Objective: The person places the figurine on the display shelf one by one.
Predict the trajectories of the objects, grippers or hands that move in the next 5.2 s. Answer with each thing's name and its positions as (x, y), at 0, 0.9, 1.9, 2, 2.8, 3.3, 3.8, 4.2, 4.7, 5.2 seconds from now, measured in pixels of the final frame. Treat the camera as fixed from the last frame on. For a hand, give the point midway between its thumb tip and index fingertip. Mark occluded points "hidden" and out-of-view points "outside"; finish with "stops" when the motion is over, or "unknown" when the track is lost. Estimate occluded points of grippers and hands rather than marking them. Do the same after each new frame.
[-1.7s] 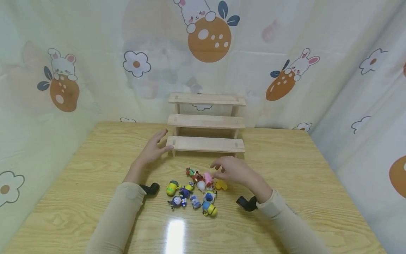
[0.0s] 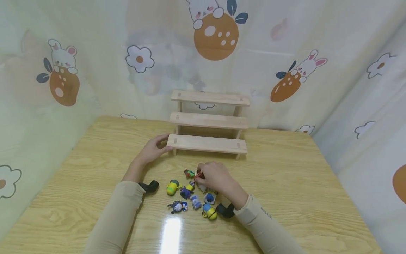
fox figurine in green shirt: (194, 175) (196, 167) (194, 165) (194, 165) (193, 154) (189, 122) (187, 111) stops
right hand: (204, 175) (203, 166) (200, 161) (200, 160) (197, 149) (195, 120) (192, 108) stops

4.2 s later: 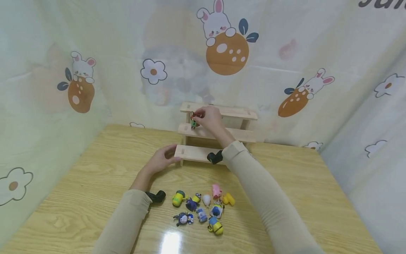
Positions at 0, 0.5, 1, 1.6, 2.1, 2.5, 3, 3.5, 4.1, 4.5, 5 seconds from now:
right hand: (200, 117) (199, 117) (201, 115) (201, 115) (202, 114) (203, 113) (206, 122) (208, 150) (198, 168) (182, 200) (184, 200)

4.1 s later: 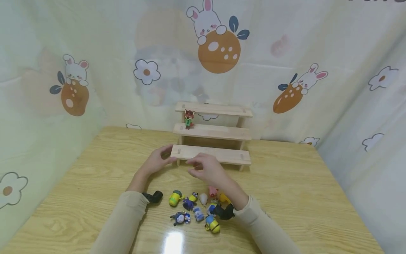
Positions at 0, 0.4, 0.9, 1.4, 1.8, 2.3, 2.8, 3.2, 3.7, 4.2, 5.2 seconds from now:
yellow and green minion figurine: (176, 198) (176, 198) (174, 200) (178, 192) (180, 187) (184, 187) (186, 187) (185, 188) (189, 182) (190, 181) (197, 104)
right hand: (193, 167) (178, 199) (180, 199) (185, 191) (184, 185) (187, 188) (189, 185) (189, 186) (193, 181) (194, 178) (203, 103)

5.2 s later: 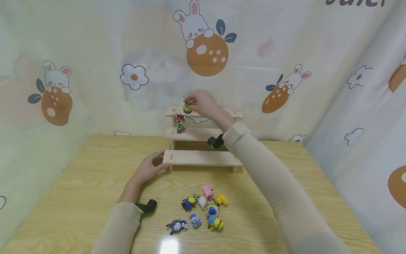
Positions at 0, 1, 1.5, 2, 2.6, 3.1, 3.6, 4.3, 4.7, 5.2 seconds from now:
right hand: (193, 106) (187, 105) (185, 105) (185, 105) (186, 101) (192, 125) (201, 155) (212, 171) (211, 189) (210, 186)

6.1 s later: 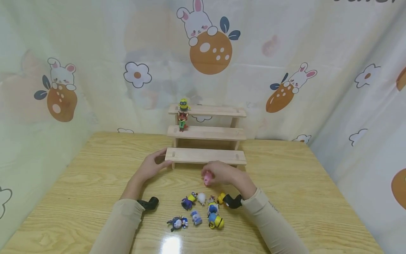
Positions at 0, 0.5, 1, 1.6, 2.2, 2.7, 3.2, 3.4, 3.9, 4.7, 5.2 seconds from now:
pink pig figurine: (207, 178) (208, 180) (207, 180) (206, 180) (207, 179) (206, 163) (207, 124) (202, 115) (200, 106) stops
right hand: (211, 177) (212, 179) (212, 180) (212, 179) (212, 178) (210, 162) (209, 125) (206, 116) (204, 107) (202, 108) (204, 113)

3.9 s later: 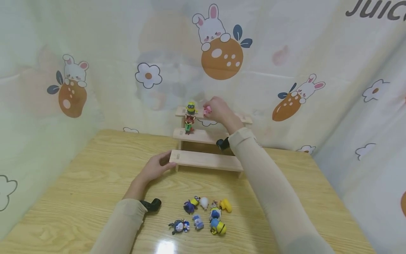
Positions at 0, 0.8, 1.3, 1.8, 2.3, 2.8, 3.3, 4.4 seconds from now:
small white figurine: (204, 202) (204, 202) (204, 202) (204, 202) (204, 202) (204, 201) (206, 195) (205, 190)
right hand: (211, 111) (210, 112) (212, 117) (206, 174) (208, 197) (210, 200) (211, 195) (210, 189)

